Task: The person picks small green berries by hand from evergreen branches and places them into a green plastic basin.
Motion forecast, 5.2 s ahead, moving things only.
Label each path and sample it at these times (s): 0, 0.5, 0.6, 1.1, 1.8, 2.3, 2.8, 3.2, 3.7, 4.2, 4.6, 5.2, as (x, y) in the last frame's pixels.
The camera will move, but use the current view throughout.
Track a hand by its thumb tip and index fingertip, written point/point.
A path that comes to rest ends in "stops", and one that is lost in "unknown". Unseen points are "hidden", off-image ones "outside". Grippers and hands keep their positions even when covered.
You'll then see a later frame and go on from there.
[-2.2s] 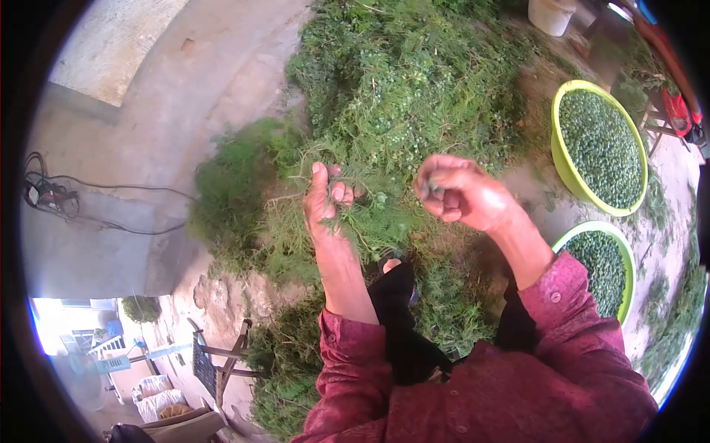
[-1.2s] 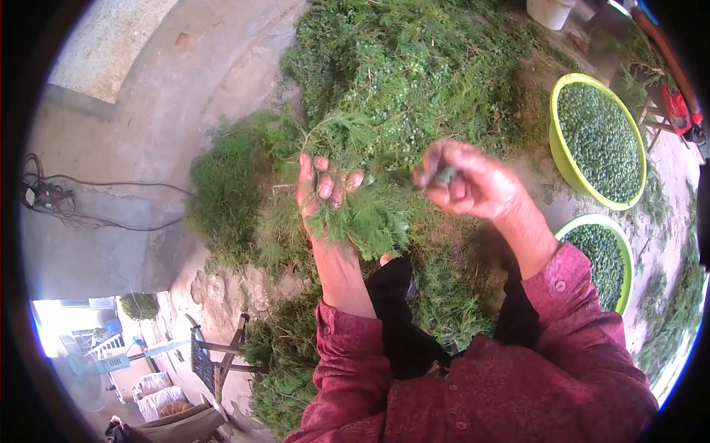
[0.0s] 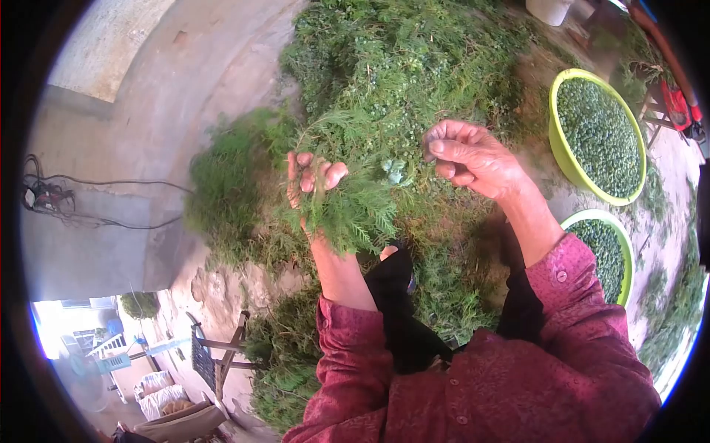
evergreen branch: (344, 194) (346, 189) (346, 190) (344, 191) (339, 182) (341, 187) (342, 191) (350, 194) (312, 199) (341, 194) (338, 196) (336, 191)
handful of green berries: hidden (398, 174) (401, 167) (410, 213) (411, 172) (405, 208) (427, 196) (405, 176) (420, 216) (405, 185) (401, 187) (405, 219)
left hand: (290, 158)/(298, 163) (295, 154)/(309, 157) (295, 155)/(310, 157) (292, 162)/(302, 158) (285, 158)/(293, 159) (281, 161)/(291, 163) (279, 172)/(282, 182) (292, 158)/(299, 160) (268, 186)/(272, 189) (297, 168)/(301, 178) (291, 168)/(290, 170) (284, 174)/(288, 177)
right hand: (436, 140)/(432, 144) (388, 190)/(392, 177) (389, 186)/(389, 177) (403, 195)/(402, 198) (395, 193)/(387, 170) (400, 216)/(406, 228) (421, 169)/(400, 173) (389, 185)/(381, 172) (404, 199)/(399, 207) (390, 151)/(380, 155) (395, 160)/(390, 165) (387, 198)/(383, 202)

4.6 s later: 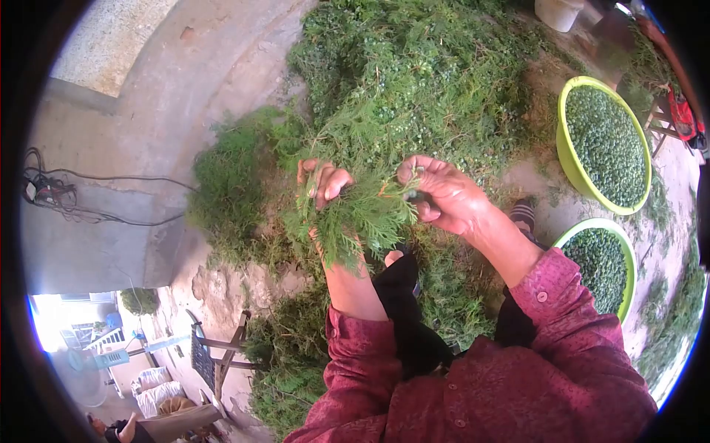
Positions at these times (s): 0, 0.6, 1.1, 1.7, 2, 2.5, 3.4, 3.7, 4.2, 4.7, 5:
evergreen branch: (348, 202) (347, 196) (375, 189) (375, 191) (369, 195) (378, 203) (370, 201) (396, 185) (387, 171) (391, 174) (386, 177)
handful of green berries: (415, 195) (419, 229) hidden hidden hidden hidden hidden hidden hidden hidden hidden
left hand: (301, 171)/(300, 173) (294, 177)/(297, 181) (329, 174)/(331, 171) (330, 160)/(337, 159) (319, 162)/(329, 161) (341, 153)/(363, 155) (330, 149)/(345, 150) (348, 147)/(366, 143) (355, 152)/(371, 142) (352, 155)/(368, 143) (345, 158)/(364, 149)
right hand: (410, 167)/(404, 172) (402, 207)/(396, 210) (410, 183)/(405, 173) (410, 175)/(407, 164) (429, 153)/(429, 157) (406, 196)/(409, 197) (613, 252)/(617, 248) (611, 264)/(619, 257) (399, 241)/(391, 223) (410, 226)/(428, 188) (405, 213)/(421, 171)

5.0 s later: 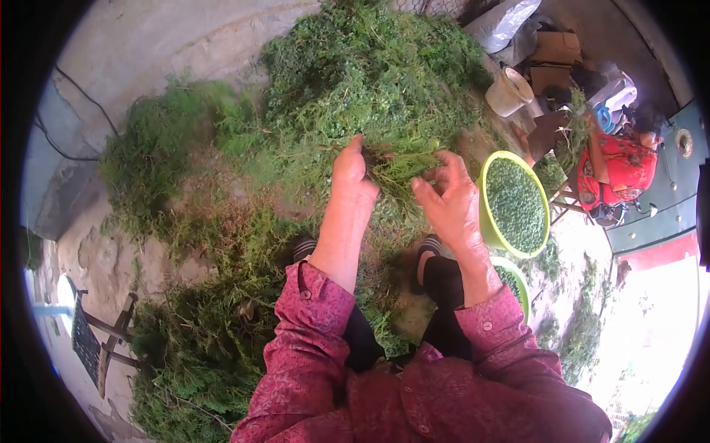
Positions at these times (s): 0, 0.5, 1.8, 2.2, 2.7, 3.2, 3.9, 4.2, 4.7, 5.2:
evergreen branch: (384, 163) (382, 162) (385, 161) (399, 151) (390, 154) (387, 170) (355, 167) (361, 170) (369, 171) (368, 167)
handful of green berries: hidden hidden hidden (445, 210) hidden hidden (460, 176) (441, 177) (452, 178) (457, 172)
left hand: (357, 136)/(374, 136) (356, 133)/(371, 135) (368, 134)/(380, 137) (409, 150)/(408, 142) (409, 150)/(408, 152) (422, 164)/(420, 163) (390, 132)/(397, 139) (400, 135)/(411, 141) (417, 141)/(428, 143) (418, 139)/(428, 142)
right hand: (416, 184)/(434, 159) (424, 169)/(422, 170) (404, 192)/(405, 194) (422, 178)/(425, 179) (420, 179)/(433, 188) (423, 181)/(424, 188) (453, 181)/(446, 174) (431, 189)/(440, 169) (442, 184)/(447, 173) (451, 177)/(450, 171)

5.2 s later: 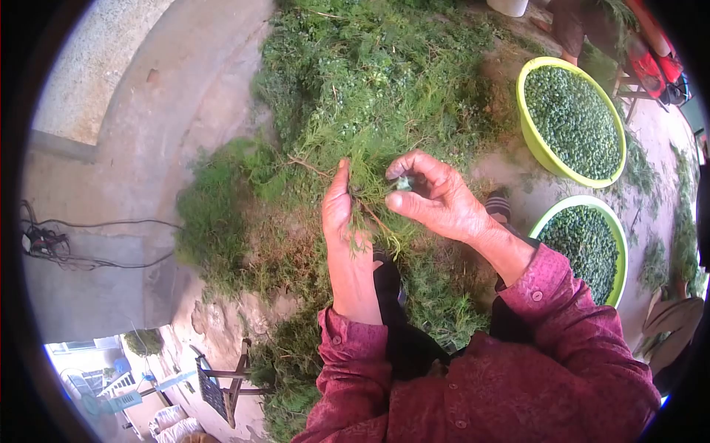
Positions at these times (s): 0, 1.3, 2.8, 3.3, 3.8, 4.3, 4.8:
evergreen branch: (359, 179) (328, 189) (284, 169) stops
handful of green berries: (404, 183) (429, 173) hidden hidden (436, 219) hidden hidden
left hand: (347, 160)/(367, 150) (299, 188)/(312, 170) (392, 217)/(388, 212) (391, 213)/(387, 211) (420, 223)/(415, 207) (408, 270)/(410, 252) (412, 211)/(407, 206)
right hand: (390, 201)/(396, 184) (428, 154)/(426, 167) (441, 219)/(442, 221) (439, 223)/(442, 224) (432, 210)/(431, 218) (432, 216)/(438, 223) (435, 218)/(440, 225)

